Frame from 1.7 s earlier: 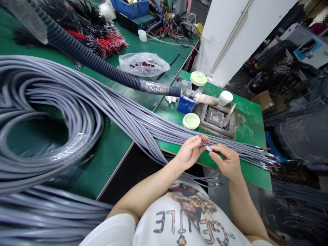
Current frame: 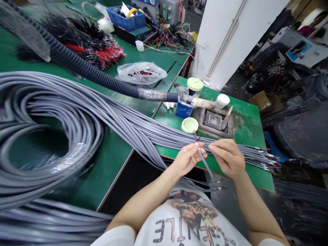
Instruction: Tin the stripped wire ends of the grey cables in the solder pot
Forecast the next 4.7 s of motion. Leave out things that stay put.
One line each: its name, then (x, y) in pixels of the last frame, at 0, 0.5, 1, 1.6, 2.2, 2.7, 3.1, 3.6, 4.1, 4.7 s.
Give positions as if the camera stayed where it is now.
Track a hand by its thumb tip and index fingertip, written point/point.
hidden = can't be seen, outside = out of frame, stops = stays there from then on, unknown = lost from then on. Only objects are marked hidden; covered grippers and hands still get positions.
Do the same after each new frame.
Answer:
grey cable with stripped wire ends: (208, 167) (245, 167) (246, 159) (233, 148) (226, 144) (229, 145) (244, 138) (241, 134) (245, 139) (206, 166)
left hand: (198, 147)/(203, 145) (202, 149)/(208, 147) (215, 208)/(223, 205) (215, 178)/(216, 177) (215, 177)/(217, 177) (215, 177)/(217, 177) (215, 177)/(216, 178) (214, 176)/(216, 178) (213, 185)/(219, 185) (205, 151)/(209, 160)
right hand: (213, 154)/(208, 148) (222, 140)/(217, 135) (229, 120)/(224, 121) (207, 110)/(205, 111) (200, 109)/(198, 112) (203, 109)/(201, 111) (232, 109)/(229, 111) (231, 110)/(229, 112) (234, 109)/(229, 111) (213, 176)/(203, 171)

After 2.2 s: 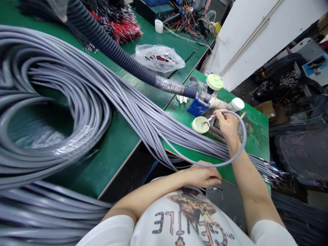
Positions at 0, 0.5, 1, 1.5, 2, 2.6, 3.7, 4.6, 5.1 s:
grey cable with stripped wire ends: (239, 153) (243, 155) (256, 149) (251, 144) (258, 150) (217, 173) (220, 176) stops
left hand: (221, 184)/(222, 183) (221, 183)/(222, 183) (222, 183)/(222, 185) (221, 183)/(222, 184) (225, 195)/(228, 194) (219, 158)/(219, 166) (222, 164)/(222, 171) (219, 159)/(211, 161) (220, 159)/(211, 162)
right hand: (218, 112)/(213, 113) (222, 112)/(217, 113) (250, 117)/(244, 119) (246, 117)/(242, 119) (252, 118)/(245, 119) (223, 184)/(215, 178) (220, 177)/(219, 178) stops

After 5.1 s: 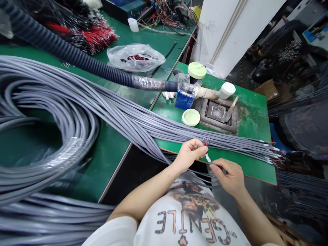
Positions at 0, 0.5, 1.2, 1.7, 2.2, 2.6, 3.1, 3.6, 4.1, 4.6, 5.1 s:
grey cable with stripped wire ends: (211, 164) (226, 175) (224, 161) hidden hidden hidden hidden hidden hidden hidden hidden
grey cable with stripped wire ends: hidden hidden hidden (240, 182) (217, 167) (219, 175) (211, 160) (210, 158) (210, 158) (220, 180) (219, 180)
left hand: (209, 147)/(203, 152) (221, 171)/(222, 168) (218, 163)/(216, 159) (223, 172)/(223, 171) (217, 155)/(211, 157) (211, 147)/(206, 148) (206, 145)/(203, 148) (205, 143)/(203, 139) (205, 142)/(200, 144) (213, 152)/(212, 153) (208, 144)/(205, 146)
right hand: (212, 166)/(211, 169) (224, 179)/(226, 184) (214, 180)/(208, 180) (244, 170)/(236, 169) (215, 172)/(208, 168) (213, 161)/(206, 160) (208, 160)/(203, 163) (207, 160)/(203, 162) (206, 159)/(202, 161) (214, 149)/(208, 146) (208, 143)/(208, 149)

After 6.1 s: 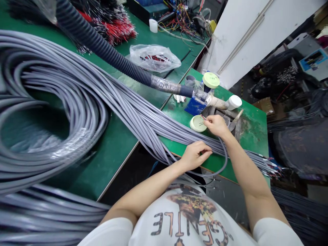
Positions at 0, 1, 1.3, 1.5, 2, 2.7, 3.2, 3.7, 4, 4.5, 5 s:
grey cable with stripped wire ends: (225, 161) (232, 163) (232, 163) (232, 162) (233, 165) (221, 179) (221, 177) (219, 179) (219, 177) (221, 186) (219, 179)
left hand: (211, 152)/(212, 153) (211, 151)/(213, 153) (212, 152)/(213, 153) (211, 152)/(213, 153) (212, 151)/(213, 153) (213, 148)/(211, 145) (208, 143)/(208, 143) (214, 152)/(218, 150) (220, 159)/(220, 162) (224, 171)/(223, 172) (220, 164)/(217, 166)
right hand: (206, 122)/(208, 126) (229, 123)/(229, 126) (228, 123)/(228, 127) (228, 123)/(229, 127) (230, 123)/(230, 129) (213, 144)/(213, 152) (213, 149)/(210, 143) (215, 155)/(218, 141) (219, 151)/(219, 149) (235, 137)/(234, 142) (219, 148)/(218, 155)

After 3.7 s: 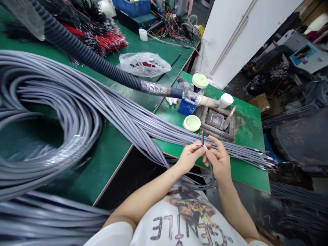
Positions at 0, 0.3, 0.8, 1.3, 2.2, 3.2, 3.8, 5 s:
grey cable with stripped wire ends: (212, 174) (211, 173) (215, 181) (212, 175) (204, 179) (248, 158) (227, 154) (240, 140)
left hand: (205, 148)/(210, 147) (211, 155)/(212, 158) (216, 166)/(216, 168) (212, 160)/(210, 162) (204, 159)/(203, 168) (220, 226)/(231, 225) (216, 179)/(215, 176) (215, 179)/(216, 177)
right hand: (207, 151)/(210, 138) (210, 147)/(210, 146) (224, 133)/(223, 137) (210, 145)/(210, 151) (206, 147)/(206, 147) (240, 121)/(234, 118) (206, 115)/(203, 115) (234, 112)/(231, 112)

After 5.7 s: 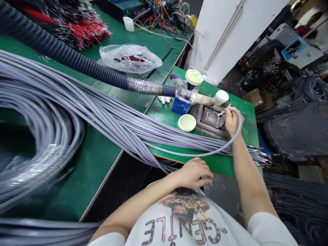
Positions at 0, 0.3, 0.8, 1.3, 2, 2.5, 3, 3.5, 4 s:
grey cable with stripped wire ends: (235, 137) (242, 175) (218, 184) (218, 183) (210, 176) (228, 201) (230, 164) hidden hidden
left hand: (213, 184)/(214, 182) (210, 169)/(216, 166) (206, 157)/(209, 162) (206, 159)/(208, 163) (200, 164)/(204, 166) (214, 167)/(217, 161) (217, 163)/(218, 162) (215, 168)/(214, 165) (215, 170)/(211, 169)
right hand: (228, 110)/(224, 111) (223, 149)/(221, 142) (210, 172)/(209, 170) (209, 173)/(207, 170) (208, 184)/(201, 181) (234, 197)/(231, 188) (235, 175)/(227, 164) (211, 179)/(205, 179) (211, 172)/(209, 173)

